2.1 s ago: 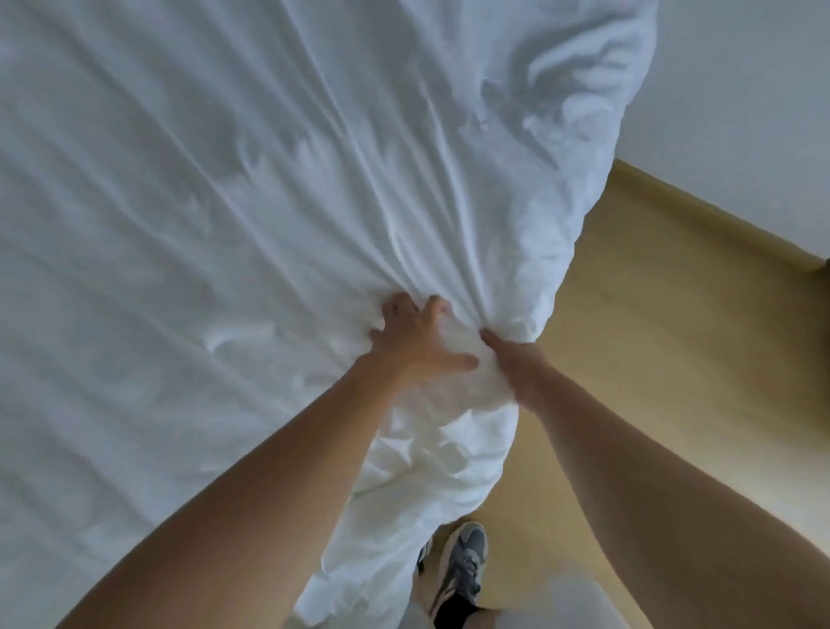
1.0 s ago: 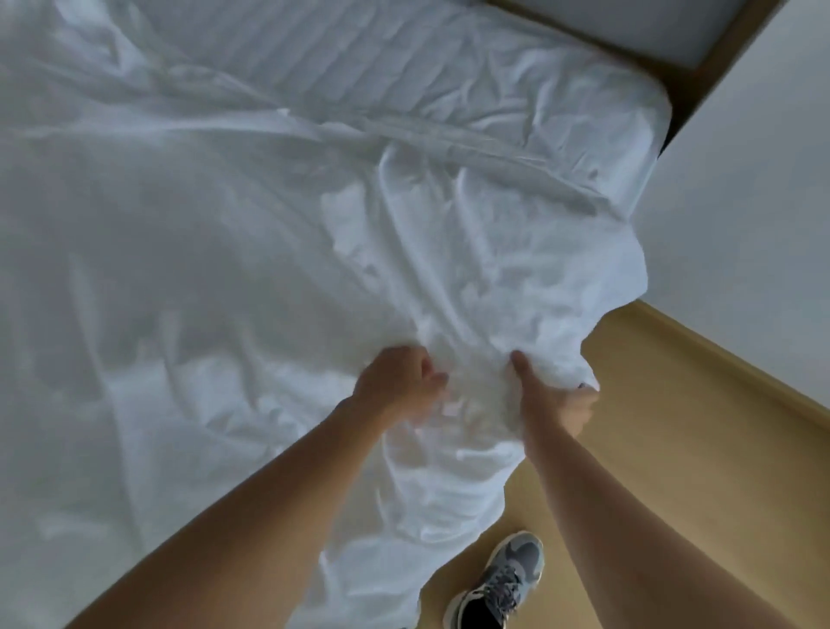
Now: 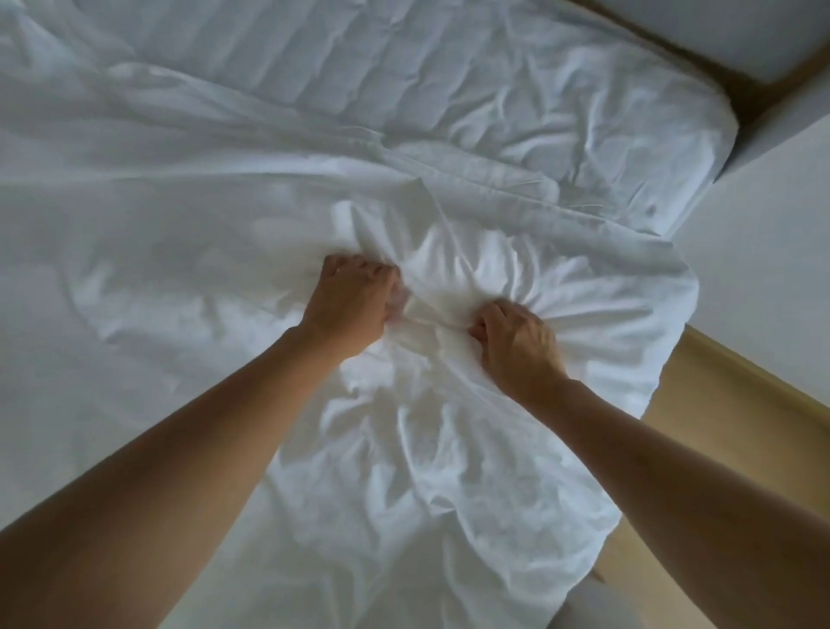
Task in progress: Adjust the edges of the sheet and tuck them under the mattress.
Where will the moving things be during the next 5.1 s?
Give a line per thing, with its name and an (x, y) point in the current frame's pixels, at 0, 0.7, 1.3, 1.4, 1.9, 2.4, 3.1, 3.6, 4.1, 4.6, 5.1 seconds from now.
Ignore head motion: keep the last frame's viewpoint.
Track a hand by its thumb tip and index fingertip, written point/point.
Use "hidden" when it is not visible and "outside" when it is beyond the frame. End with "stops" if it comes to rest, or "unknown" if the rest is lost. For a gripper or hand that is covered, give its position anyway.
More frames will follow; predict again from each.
white duvet cover sheet: (233, 318) (257, 325) (363, 380) (385, 382) (318, 307) (414, 420) (401, 417) (361, 409) (106, 277) (38, 283) outside
left hand: (391, 308)/(391, 289) (341, 409)/(353, 404) (477, 261)/(474, 245) (476, 260)/(474, 249) (476, 345)/(475, 347) (578, 304)/(549, 263) (591, 235)/(547, 233) (481, 282)/(495, 241) (332, 206)/(289, 165) (220, 277)/(201, 292) (97, 283)/(105, 313)
right hand: (482, 328)/(491, 333) (450, 417)/(465, 421) (543, 316)/(554, 287) (579, 326)/(578, 319) (542, 356)/(563, 330) (671, 395)/(617, 410) (601, 503)/(580, 516) (512, 299)/(540, 275) (452, 256)/(480, 277) (256, 188)/(291, 192) (240, 188)/(239, 198)

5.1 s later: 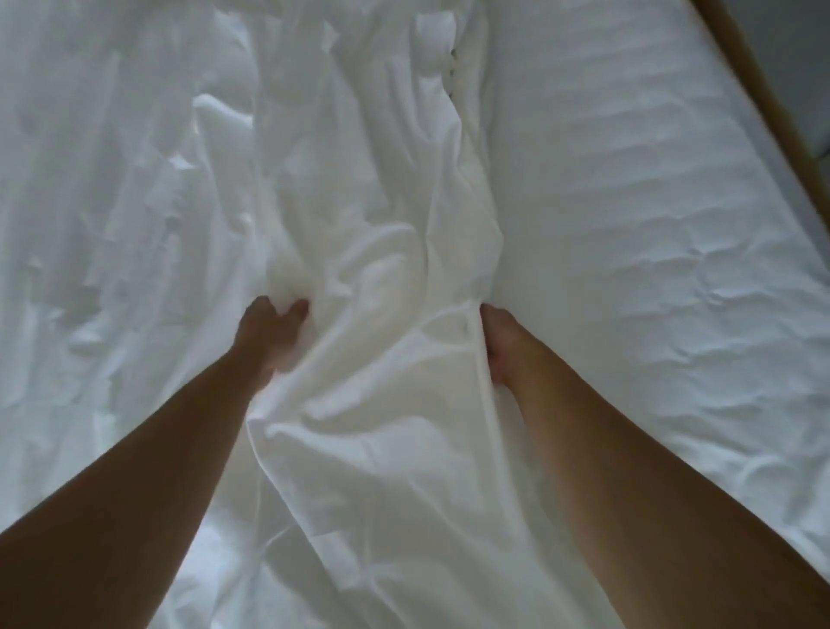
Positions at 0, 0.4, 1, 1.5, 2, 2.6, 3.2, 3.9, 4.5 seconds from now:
white duvet cover sheet: (233, 259) (250, 285) (276, 265) (269, 235) (296, 238) (261, 305) (173, 428) outside outside
left hand: (303, 293)/(289, 304) (178, 360)/(134, 358) (428, 270)/(414, 284) (443, 231)/(444, 263) (348, 305)/(346, 309) (353, 442)/(330, 377) (165, 599)/(162, 524) outside outside
right hand: (453, 314)/(445, 321) (472, 294)/(484, 326) (477, 305)/(475, 329) (449, 216)/(432, 276) (536, 266)/(542, 283) (467, 388)/(523, 338) (241, 551)/(300, 503) outside outside

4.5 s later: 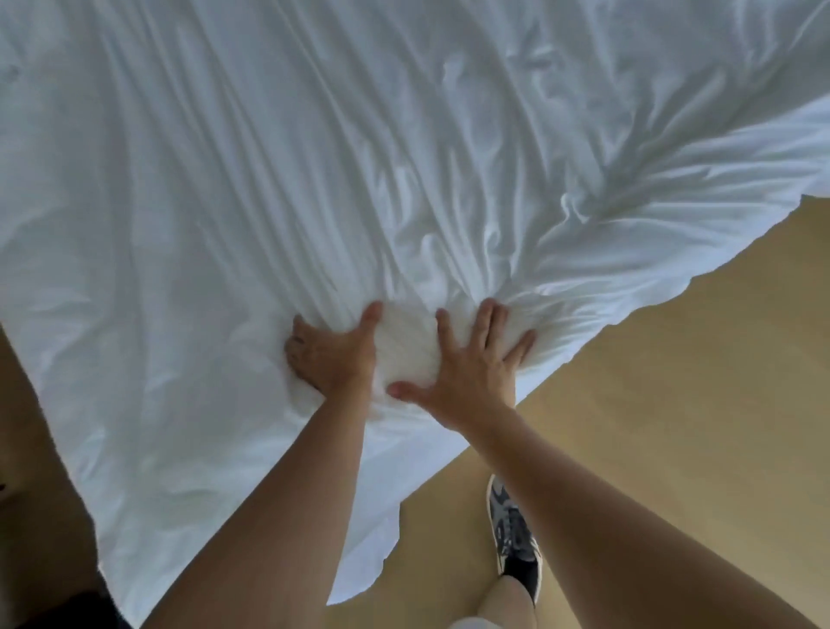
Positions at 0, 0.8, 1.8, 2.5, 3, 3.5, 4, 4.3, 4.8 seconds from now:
white duvet cover sheet: (376, 182) (295, 146) (353, 169) (342, 146) (367, 126) (379, 174) (381, 128) (358, 138) (372, 199)
white quilted duvet: hidden hidden outside outside (30, 333) (115, 315) (116, 246) (130, 199) (130, 199)
left hand: (377, 308)/(300, 326) (292, 503)/(270, 492) (171, 398)/(184, 388) (115, 488)/(136, 435) (145, 498)/(127, 489) (147, 474)/(168, 481) (112, 377)/(132, 384) (77, 281)/(105, 287) (47, 171)/(71, 185)
right hand: (392, 379)/(447, 308) (389, 454)/(385, 476) (143, 478)/(203, 463) (162, 490)/(179, 485) (188, 503)/(196, 494) (173, 593)/(182, 578) (123, 413)/(153, 380) (68, 471)/(90, 447) (53, 337)/(78, 322)

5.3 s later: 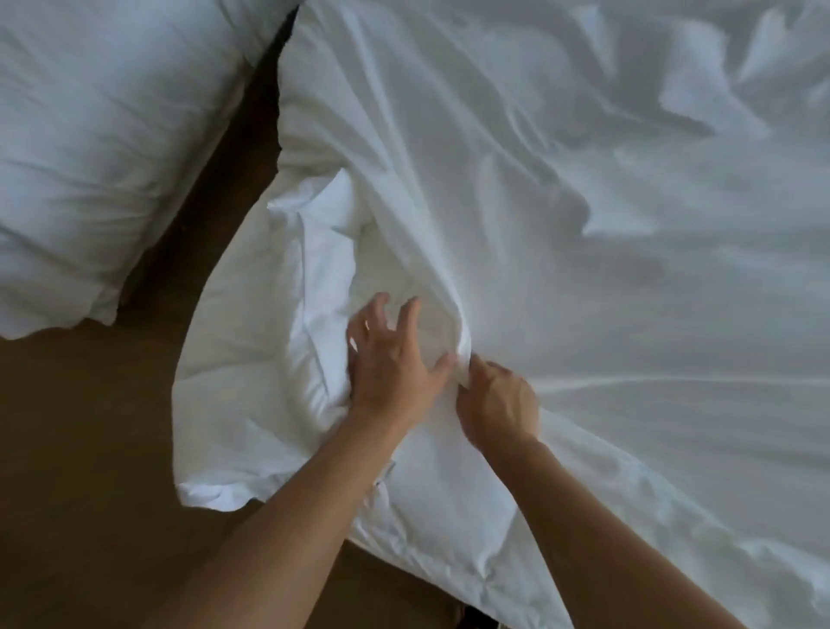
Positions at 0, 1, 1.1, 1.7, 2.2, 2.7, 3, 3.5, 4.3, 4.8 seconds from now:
white duvet cover sheet: (597, 220) (536, 172) (536, 172) (536, 172) (278, 99) (317, 48) (284, 12) (314, 43) (349, 30) (345, 31)
white quilted duvet: (447, 480) (374, 416) (354, 387) (247, 326) (165, 326) (216, 276) (204, 257) (233, 272) (272, 255) (256, 238)
left hand: (447, 353)/(416, 311) (187, 360)/(209, 341) (154, 341)/(172, 332) (141, 314)/(156, 303) (187, 200)/(200, 186) (244, 151)/(250, 154) (237, 121)/(242, 126) (253, 157)/(265, 145) (272, 161)/(262, 144) (240, 149)/(237, 139)
right hand: (468, 379)/(465, 367) (196, 291)/(291, 266) (175, 263)/(261, 235) (173, 244)/(180, 244) (221, 204)/(219, 208) (252, 110)/(292, 98) (262, 59)/(273, 83) (277, 87)/(292, 121) (337, 89)/(344, 123) (278, 117)/(294, 124)

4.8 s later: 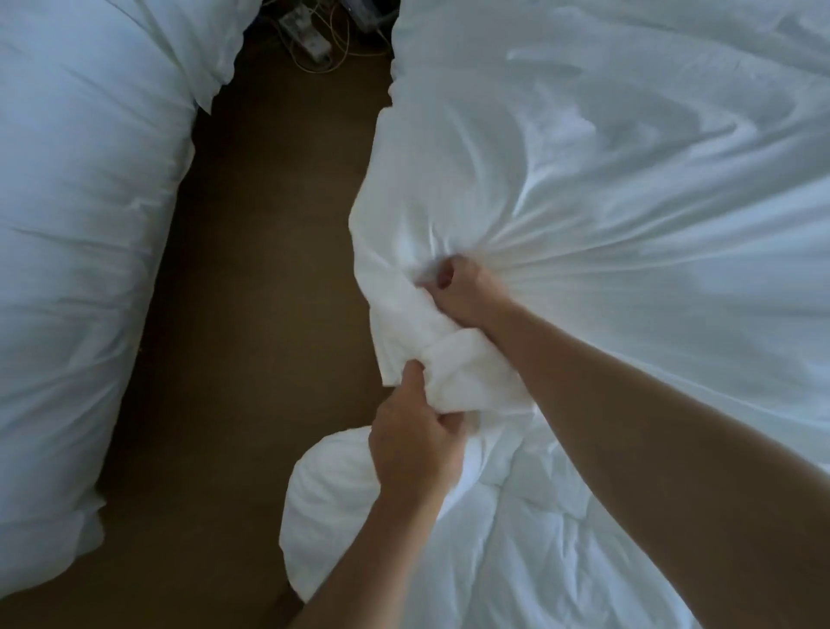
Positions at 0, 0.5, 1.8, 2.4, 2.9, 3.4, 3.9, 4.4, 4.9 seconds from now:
white duvet cover sheet: (610, 208) (612, 201) (555, 145) (534, 147) (518, 175) (527, 206) (519, 233) (513, 234) (505, 201)
white quilted duvet: (532, 532) (438, 488) (350, 402) (352, 378) (373, 431) (428, 505) (429, 507) (462, 523) (504, 502)
left hand: (462, 396)/(443, 375) (429, 206)/(432, 242) (378, 146)/(399, 174) (366, 106)/(330, 85) (350, 200)/(324, 205) (345, 257)/(324, 271) (340, 253)/(329, 241) (324, 320)/(278, 306) (439, 326)/(406, 313)
right hand: (426, 285)/(438, 282) (482, 182)/(528, 170) (448, 104)/(462, 113) (424, 115)/(443, 130) (421, 127)/(442, 143) (419, 218)/(451, 245) (448, 276)/(462, 275) (390, 368)/(426, 393) (421, 244)/(441, 230)

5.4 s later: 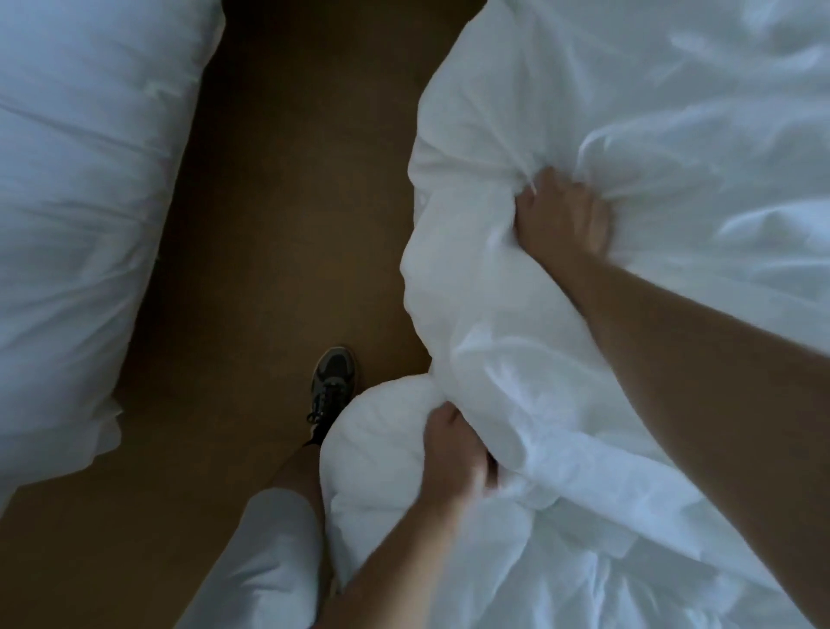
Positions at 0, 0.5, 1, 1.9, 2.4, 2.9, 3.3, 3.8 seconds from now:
white duvet cover sheet: (648, 182) (657, 227) (694, 233) (664, 177) (639, 205) (642, 283) (645, 350) (660, 506)
white quilted duvet: (545, 564) (562, 562) (588, 604) (601, 584) (568, 564) outside outside outside
left hand: (489, 414)/(502, 405) (486, 329)/(483, 337) (585, 353)/(588, 303) (500, 318)/(515, 320) (474, 376)/(472, 372) unknown
right hand: (532, 188)/(541, 193) (559, 222)/(570, 253) (604, 200)/(573, 234) (581, 239)/(578, 232) (511, 187)/(520, 195) unknown

